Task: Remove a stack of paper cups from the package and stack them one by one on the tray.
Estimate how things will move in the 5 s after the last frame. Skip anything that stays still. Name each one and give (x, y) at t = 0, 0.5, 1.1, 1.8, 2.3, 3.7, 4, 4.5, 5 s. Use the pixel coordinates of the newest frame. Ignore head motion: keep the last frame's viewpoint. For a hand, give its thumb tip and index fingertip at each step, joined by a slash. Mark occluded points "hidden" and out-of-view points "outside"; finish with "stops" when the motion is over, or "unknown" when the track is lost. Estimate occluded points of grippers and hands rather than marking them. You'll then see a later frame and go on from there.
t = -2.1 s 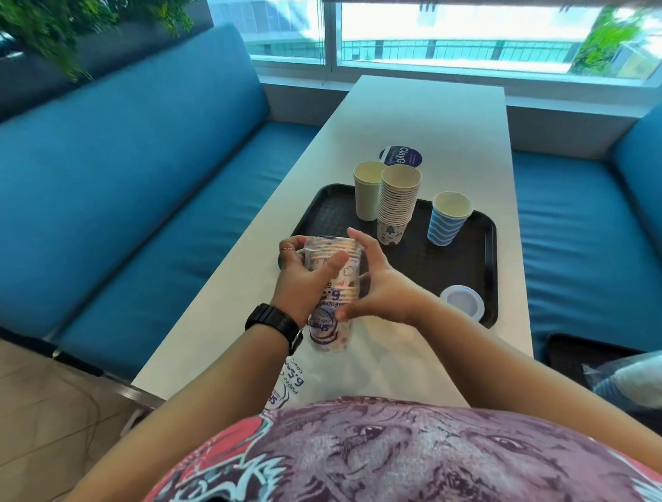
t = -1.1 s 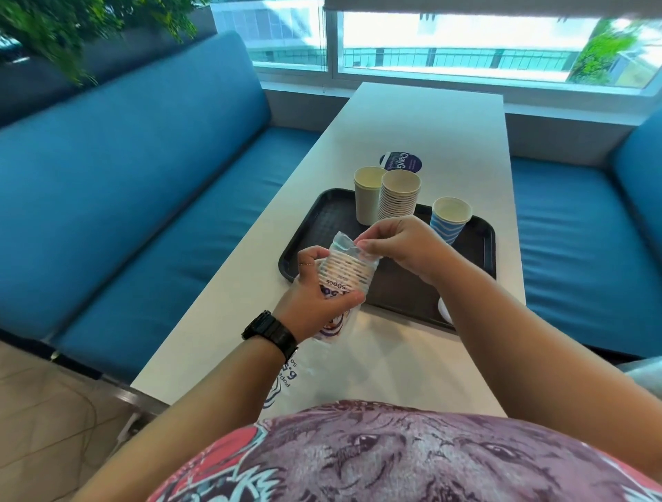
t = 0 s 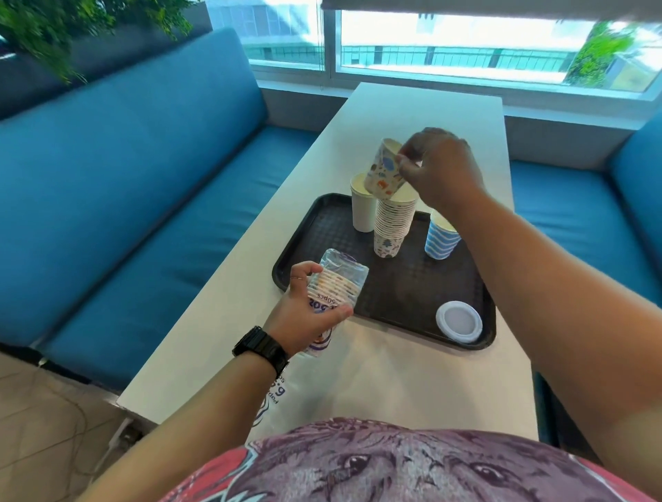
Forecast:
patterned paper cup: (386, 170) (391, 186) (399, 189) (399, 189) (399, 189) hidden hidden hidden hidden
patterned paper cup: hidden hidden hidden hidden hidden (389, 172) (398, 155) (391, 182) (399, 186)
right hand: (401, 152)/(402, 153) (402, 190)/(399, 188) (362, 239)/(358, 237) (348, 267)/(342, 265) (347, 268)/(342, 275) (408, 155)/(396, 146) (408, 150)/(399, 140) (397, 193)/(387, 185) (356, 262)/(348, 260)

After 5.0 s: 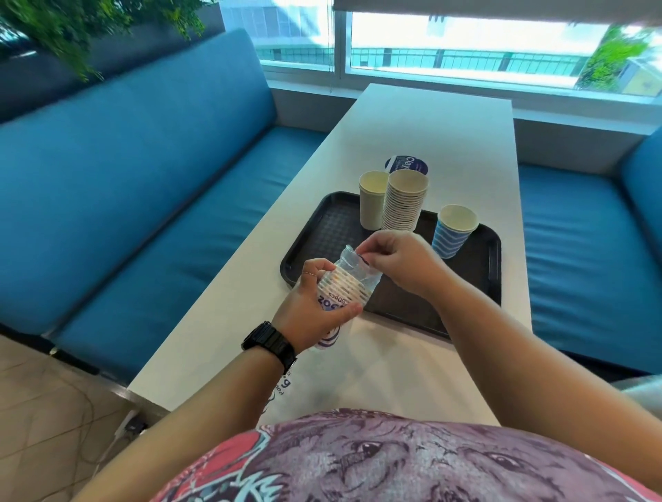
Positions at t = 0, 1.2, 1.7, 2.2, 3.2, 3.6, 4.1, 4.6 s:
clear plastic cup sleeve: (341, 290) (342, 292) (340, 287) (336, 285) (343, 282) (343, 281) (344, 280) (341, 276)
patterned paper cup: hidden (367, 242) (401, 168) (404, 179) (410, 179) (410, 179) (410, 179) hidden
patterned paper cup: hidden hidden hidden hidden hidden hidden (371, 233) (409, 144)
left hand: (356, 307)/(330, 269) (354, 308)/(334, 268) (353, 305)/(335, 266) (350, 305)/(327, 265) (368, 304)/(352, 266) (365, 297)/(352, 269) (361, 299)/(350, 275) (358, 295)/(346, 270)
right hand: (364, 258)/(356, 255) (377, 235)/(372, 232) (408, 158)/(407, 156) (408, 193)/(404, 189) (364, 272)/(361, 275) (361, 270)/(361, 275) (380, 214)/(371, 211) (417, 137)/(410, 130)

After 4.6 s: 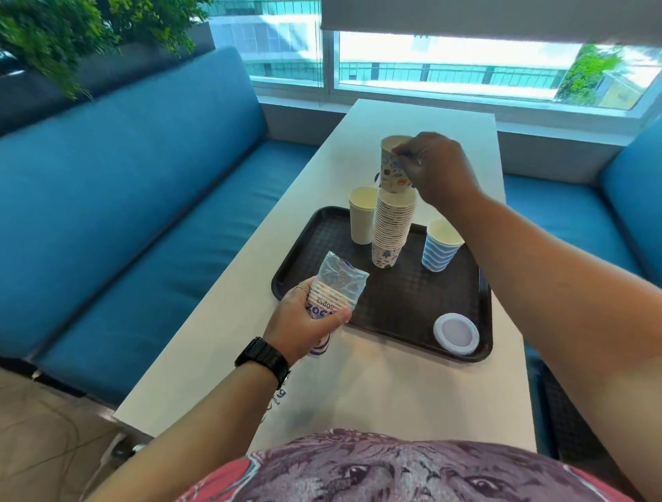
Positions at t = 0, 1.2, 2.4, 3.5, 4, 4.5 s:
clear plastic cup sleeve: (332, 294) (335, 305) (339, 301) (343, 320) (341, 323) (333, 326)
patterned paper cup: (395, 164) (396, 196) (396, 196) (396, 196) (396, 196) hidden
patterned paper cup: hidden hidden hidden hidden (350, 264) (385, 166)
patterned paper cup: hidden hidden hidden (342, 289) (334, 288) (327, 289)
left hand: (349, 313)/(337, 288) (361, 323)/(345, 284) (345, 336)/(313, 272) (362, 305)/(329, 232) (352, 295)/(328, 247) (346, 296)/(320, 251)
right hand: (403, 157)/(397, 149) (359, 291)/(354, 294) (353, 273)/(353, 274) (338, 273)/(343, 272) (347, 257)/(345, 263) (397, 153)/(393, 150)

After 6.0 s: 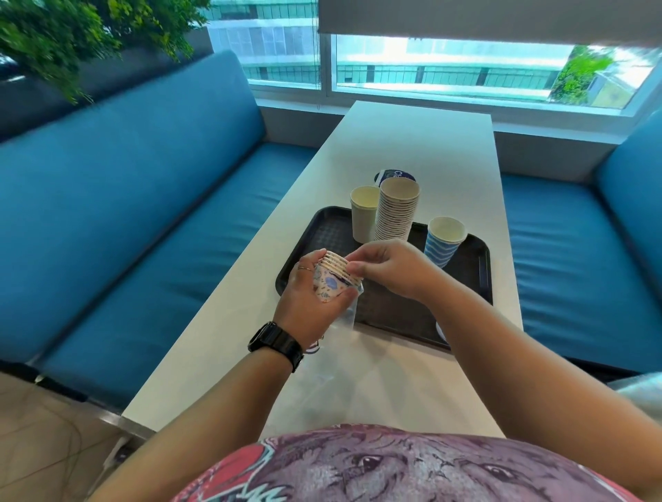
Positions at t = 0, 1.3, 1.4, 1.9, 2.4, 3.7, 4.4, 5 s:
clear plastic cup sleeve: (335, 324) (336, 332) (336, 333) (335, 331) (335, 332) (336, 338) (336, 345) (334, 338)
patterned paper cup: (341, 261) (356, 233) (366, 214) (399, 174) (398, 187) (401, 189) (401, 189) hidden
patterned paper cup: hidden hidden hidden hidden hidden (342, 270) (349, 266) (402, 153)
left hand: (351, 291)/(322, 248) (349, 294)/(320, 256) (350, 295)/(320, 257) (350, 292)/(320, 256) (349, 293)/(320, 257) (351, 293)/(321, 260) (353, 298)/(324, 263) (348, 292)/(316, 265)
right hand: (346, 266)/(341, 263) (372, 217)/(372, 219) (381, 196)/(379, 198) (407, 169)/(408, 165) (409, 207)/(396, 193) (360, 272)/(352, 273) (367, 255)/(360, 256) (422, 135)/(418, 135)

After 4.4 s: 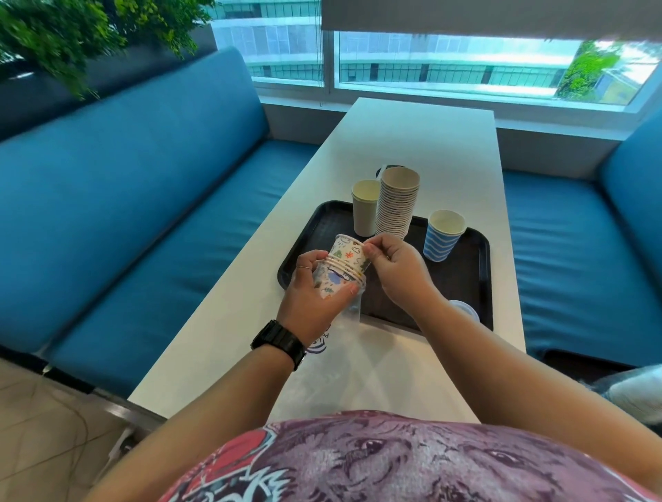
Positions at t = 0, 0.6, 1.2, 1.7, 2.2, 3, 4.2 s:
patterned paper cup: (349, 254) (401, 144) (397, 174) (400, 173) (400, 173) (400, 173) hidden
patterned paper cup: hidden hidden hidden hidden (336, 254) (358, 207) (392, 171)
right hand: (367, 244)/(360, 245) (421, 126)/(417, 127) (404, 186)/(402, 184) (375, 205)/(369, 193) (351, 251)/(343, 249) (378, 190)/(374, 193) (397, 181)/(393, 173)

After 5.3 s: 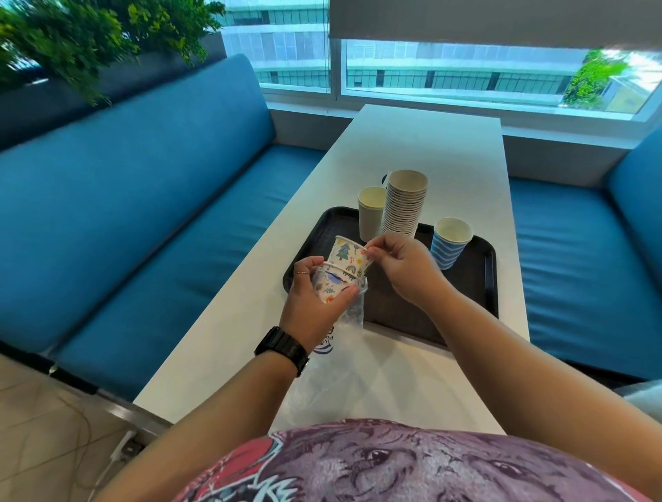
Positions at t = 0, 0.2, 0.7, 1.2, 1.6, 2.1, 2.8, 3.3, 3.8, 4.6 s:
clear plastic cup sleeve: (341, 331) (340, 332) (342, 330) (340, 331) (341, 329) (343, 329) (339, 328) (338, 327) (325, 319) (309, 258)
patterned paper cup: (349, 257) (366, 216) (409, 159) (405, 178) (409, 178) (409, 178) hidden hidden hidden hidden
patterned paper cup: (334, 284) (333, 282) (338, 278) (336, 279) (336, 279) (334, 281) (392, 179) (411, 164) (405, 176) (407, 185)
left hand: (352, 288)/(320, 259) (350, 288)/(319, 259) (353, 285)/(323, 257) (351, 287)/(321, 260) (352, 286)/(320, 258) (353, 288)/(320, 257) (351, 287)/(321, 254) (348, 286)/(321, 256) (339, 272)/(318, 245) (314, 132)/(272, 119)
right hand: (368, 250)/(362, 252) (390, 201)/(387, 204) (420, 149)/(421, 142) (418, 192)/(412, 185) (379, 216)/(374, 210) (354, 274)/(344, 270) (413, 165)/(408, 160) (422, 165)/(417, 161) (415, 195)/(409, 178) (323, 327)/(332, 307)

